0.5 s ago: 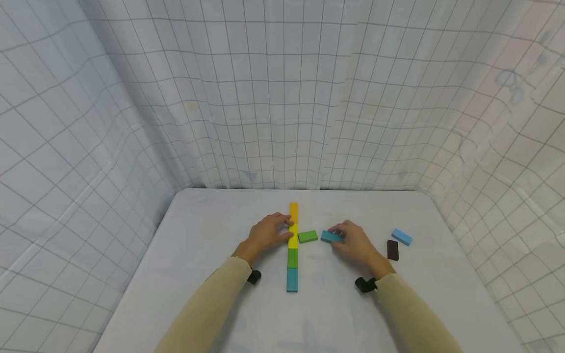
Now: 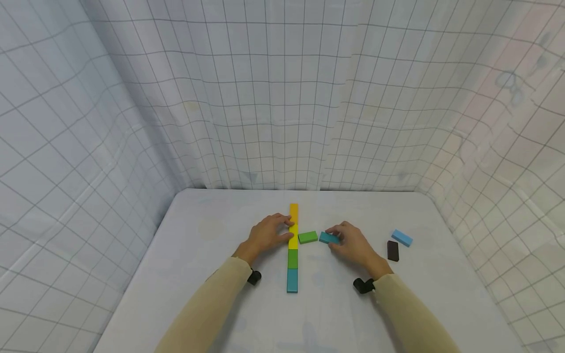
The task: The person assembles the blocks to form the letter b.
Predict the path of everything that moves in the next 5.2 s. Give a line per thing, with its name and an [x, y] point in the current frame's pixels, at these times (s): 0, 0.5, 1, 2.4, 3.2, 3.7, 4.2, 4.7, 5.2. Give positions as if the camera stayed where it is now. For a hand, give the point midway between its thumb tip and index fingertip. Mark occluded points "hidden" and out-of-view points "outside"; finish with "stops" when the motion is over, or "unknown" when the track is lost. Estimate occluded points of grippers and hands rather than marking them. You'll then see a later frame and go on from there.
right hand: [319, 238] [318, 238] [318, 239] [327, 242] [347, 258] [360, 270] [364, 277] stops

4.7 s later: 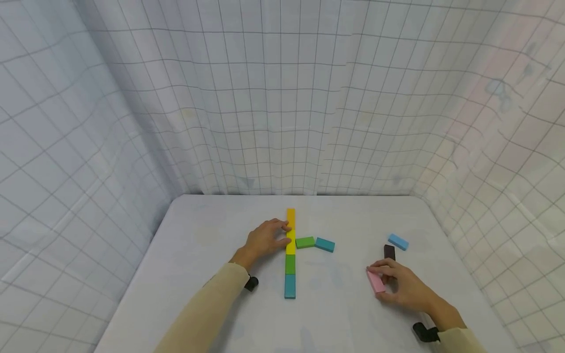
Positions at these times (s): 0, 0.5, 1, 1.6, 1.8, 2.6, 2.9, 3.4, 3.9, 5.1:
pink block: [376, 281] [375, 281] [365, 276] [350, 270] [347, 267] [340, 262] stops
right hand: [361, 282] [361, 282] [352, 277] [337, 271] [334, 268] [327, 264] stops

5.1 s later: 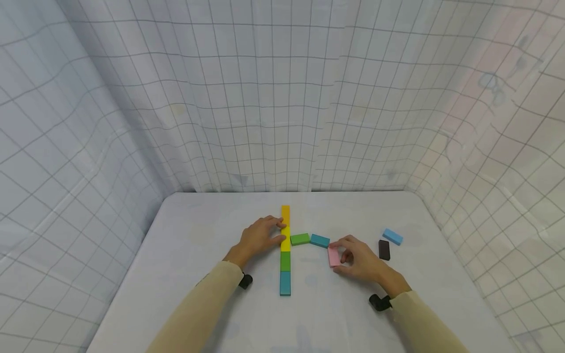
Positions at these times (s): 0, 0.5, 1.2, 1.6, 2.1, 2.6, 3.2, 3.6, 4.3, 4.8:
dark brown block: [384, 250] [384, 250] [384, 250] [384, 250] [384, 250] [384, 252] [382, 251] [382, 251] [380, 253] [375, 262]
right hand: [323, 258] [328, 258] [340, 254] [359, 250] [369, 252] [370, 253] [369, 253] [369, 253] [367, 255] [363, 263]

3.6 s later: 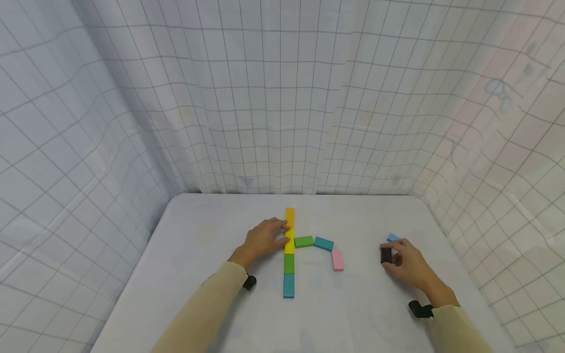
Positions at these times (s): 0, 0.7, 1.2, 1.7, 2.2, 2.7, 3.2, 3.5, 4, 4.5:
dark brown block: [386, 255] [384, 257] [378, 265] [375, 268] [370, 268] [364, 268] [358, 268] [352, 269] [340, 273] [329, 277]
right hand: [373, 256] [371, 259] [367, 267] [365, 270] [360, 270] [356, 271] [350, 270] [343, 272] [332, 276] [320, 279]

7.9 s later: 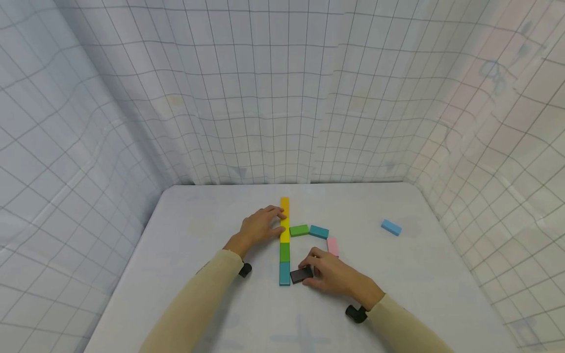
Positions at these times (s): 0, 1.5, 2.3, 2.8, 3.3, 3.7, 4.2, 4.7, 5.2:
light blue block: [391, 227] [391, 227] [391, 227] [392, 227] [390, 228] [387, 228] [385, 229] [379, 230] [373, 232]
right hand: [292, 276] [350, 238] [375, 225] [378, 226] [379, 228] [377, 228] [374, 229] [368, 230] [362, 231]

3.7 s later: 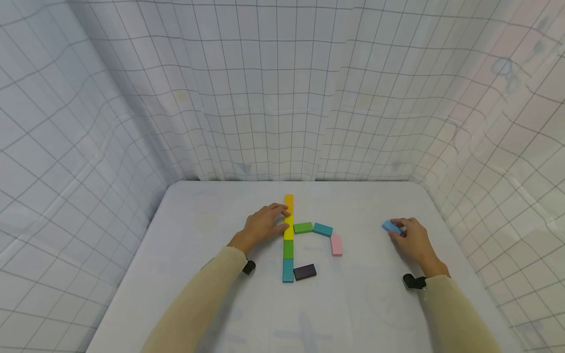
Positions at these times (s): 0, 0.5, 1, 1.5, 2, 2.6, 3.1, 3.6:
light blue block: [392, 227] [390, 229] [384, 229] [377, 231] [371, 232] [364, 234] [360, 236] [353, 238]
right hand: [382, 227] [379, 228] [372, 229] [366, 229] [361, 232] [354, 233] [349, 236] [343, 239]

